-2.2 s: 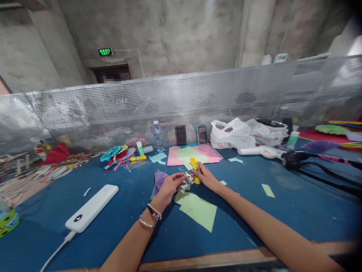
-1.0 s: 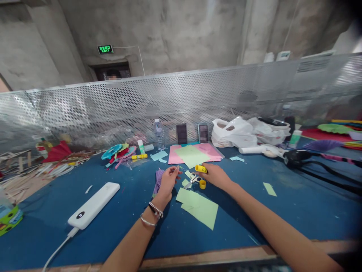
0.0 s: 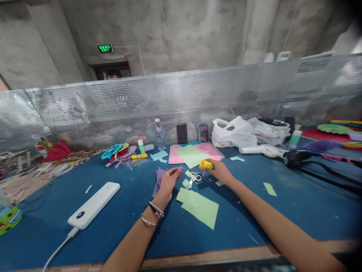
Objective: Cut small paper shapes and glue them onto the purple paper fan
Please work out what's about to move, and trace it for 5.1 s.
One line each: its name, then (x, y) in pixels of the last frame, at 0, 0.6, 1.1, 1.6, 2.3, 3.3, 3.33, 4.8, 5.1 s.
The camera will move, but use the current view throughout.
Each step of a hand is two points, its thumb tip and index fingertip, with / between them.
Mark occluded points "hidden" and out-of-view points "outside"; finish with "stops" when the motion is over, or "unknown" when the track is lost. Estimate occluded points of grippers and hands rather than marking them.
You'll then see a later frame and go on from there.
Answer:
yellow glue stick: (207, 165) (213, 158) (203, 170) (200, 175) (201, 174) (200, 177) (200, 177) (203, 182) (202, 182)
left hand: (182, 168)/(182, 169) (184, 169)/(184, 170) (187, 172)/(188, 171) (188, 173)/(188, 169) (187, 171)/(186, 168) (185, 169)/(186, 179) (185, 169)/(186, 179) (187, 172)/(185, 179) (186, 173)/(186, 179)
right hand: (204, 168)/(202, 163) (206, 161)/(204, 162) (195, 173)/(194, 168) (193, 177)/(192, 170) (196, 175)/(193, 168) (194, 178)/(191, 171) (194, 178)/(191, 171) (195, 182)/(193, 174) (194, 183)/(192, 174)

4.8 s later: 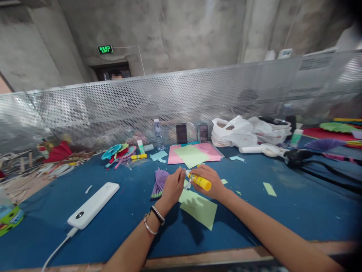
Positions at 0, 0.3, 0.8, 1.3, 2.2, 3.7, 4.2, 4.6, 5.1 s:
yellow glue stick: (201, 182) (200, 182) (200, 182) (202, 181) (202, 179) (205, 162) (199, 158) (193, 161) (200, 150)
yellow glue stick cap: hidden hidden hidden hidden hidden (200, 169) (200, 168) (198, 166) (201, 158)
left hand: (185, 172)/(183, 179) (184, 173)/(185, 179) (184, 174)/(185, 180) (186, 175)/(185, 182) (186, 175)/(186, 183) (189, 178)/(187, 178) (187, 176)/(187, 176) (187, 176)/(188, 176) (185, 170)/(188, 170)
right hand: (193, 182)/(191, 174) (193, 183)/(190, 174) (192, 184)/(190, 176) (193, 184)/(191, 177) (194, 182)/(191, 176) (200, 165)/(206, 166) (201, 166)/(204, 163) (198, 164)/(201, 159) (200, 160)/(200, 158)

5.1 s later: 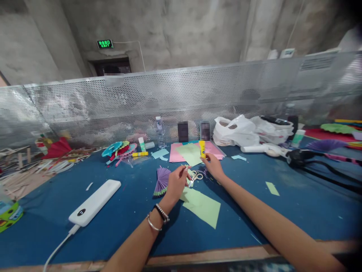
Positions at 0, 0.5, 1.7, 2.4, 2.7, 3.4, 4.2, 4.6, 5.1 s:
yellow glue stick: (203, 148) (200, 156) stops
yellow glue stick cap: (203, 156) (200, 164) hidden hidden hidden hidden (201, 165) stops
purple pleated paper fan: (162, 181) (162, 181) (162, 181) (162, 181) (169, 182) (173, 183) (172, 195) stops
small light green paper piece: (187, 168) (187, 168) (186, 167) (186, 169) (188, 166) (185, 171) (184, 173) stops
left hand: (188, 169)/(191, 168) (187, 170)/(191, 167) (185, 168)/(188, 166) (187, 170)/(189, 170) (170, 168)/(165, 172) (175, 175)/(167, 176) (175, 172)/(171, 175) (174, 188)/(171, 186) (175, 185)/(174, 186)
right hand: (202, 159)/(203, 156) (199, 164)/(206, 160) (192, 166)/(190, 164) (192, 170)/(188, 169) (193, 169)/(189, 168) (189, 173)/(186, 173) (188, 175)/(184, 175) stops

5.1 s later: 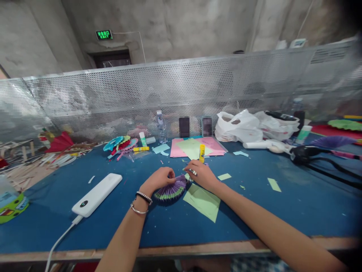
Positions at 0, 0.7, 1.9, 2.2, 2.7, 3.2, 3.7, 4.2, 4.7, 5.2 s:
purple pleated paper fan: (171, 190) (177, 169) (180, 169) (180, 171) stops
small light green paper piece: (183, 169) (187, 162) (188, 162) (186, 163) (184, 165) (184, 165) hidden hidden hidden hidden
left hand: (175, 180)/(174, 181) (178, 161)/(176, 159) (181, 161)/(176, 159) (182, 162)/(174, 157) (182, 164)/(177, 161) stops
right hand: (188, 171)/(185, 170) (189, 164)/(187, 164) (191, 164)/(189, 163) (191, 165)/(189, 164) (190, 167)/(188, 166) (190, 166)/(187, 166) (189, 166)/(187, 165) (190, 168)/(187, 166) stops

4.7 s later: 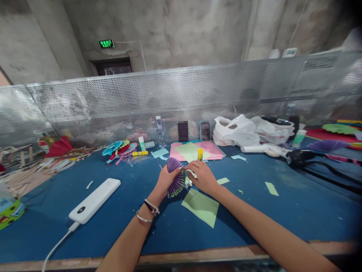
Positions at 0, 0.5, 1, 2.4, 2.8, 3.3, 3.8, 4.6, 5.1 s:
purple pleated paper fan: (177, 178) (177, 178) (177, 178) (177, 177) (178, 178) (177, 178) (177, 177) (174, 173) (172, 168)
left hand: (181, 167)/(178, 166) (182, 168)/(179, 166) (181, 167)/(178, 166) (182, 167)/(178, 164) (182, 168)/(178, 165) (182, 168)/(178, 165) (182, 168)/(178, 165) (175, 162)/(173, 162) (174, 161)/(173, 162)
right hand: (190, 172)/(185, 170) (189, 173)/(184, 170) (188, 172)/(185, 169) (188, 171)/(186, 168) (189, 171)/(185, 169) (190, 171)/(186, 171) (190, 171)/(186, 170) (173, 195)/(180, 165) (181, 180)/(181, 163)

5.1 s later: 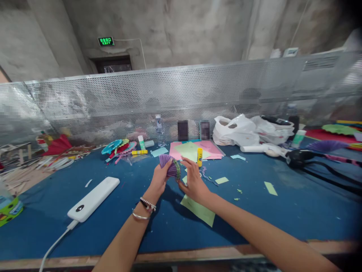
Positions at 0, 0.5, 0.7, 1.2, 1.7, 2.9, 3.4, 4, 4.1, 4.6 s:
purple pleated paper fan: (171, 167) (176, 165) (178, 167) (182, 178) (182, 178) (185, 175) (181, 170) (175, 159) (173, 159) (168, 157)
left hand: (173, 160)/(172, 161) (180, 165)/(183, 169) (180, 168)/(183, 173) (184, 174)/(188, 180) (184, 169)/(189, 180) (191, 179)/(190, 187) (185, 170)/(188, 173) (175, 162)/(174, 161) (172, 160)/(171, 160) (166, 157)/(165, 157)
right hand: (180, 179)/(180, 162) (184, 171)/(186, 158) (184, 172)/(182, 159) (189, 177)/(180, 170) (186, 175)/(182, 170) (186, 172)/(183, 173) (185, 169)/(180, 165) (189, 163)/(188, 161) (187, 165)/(187, 163) (182, 174)/(184, 172)

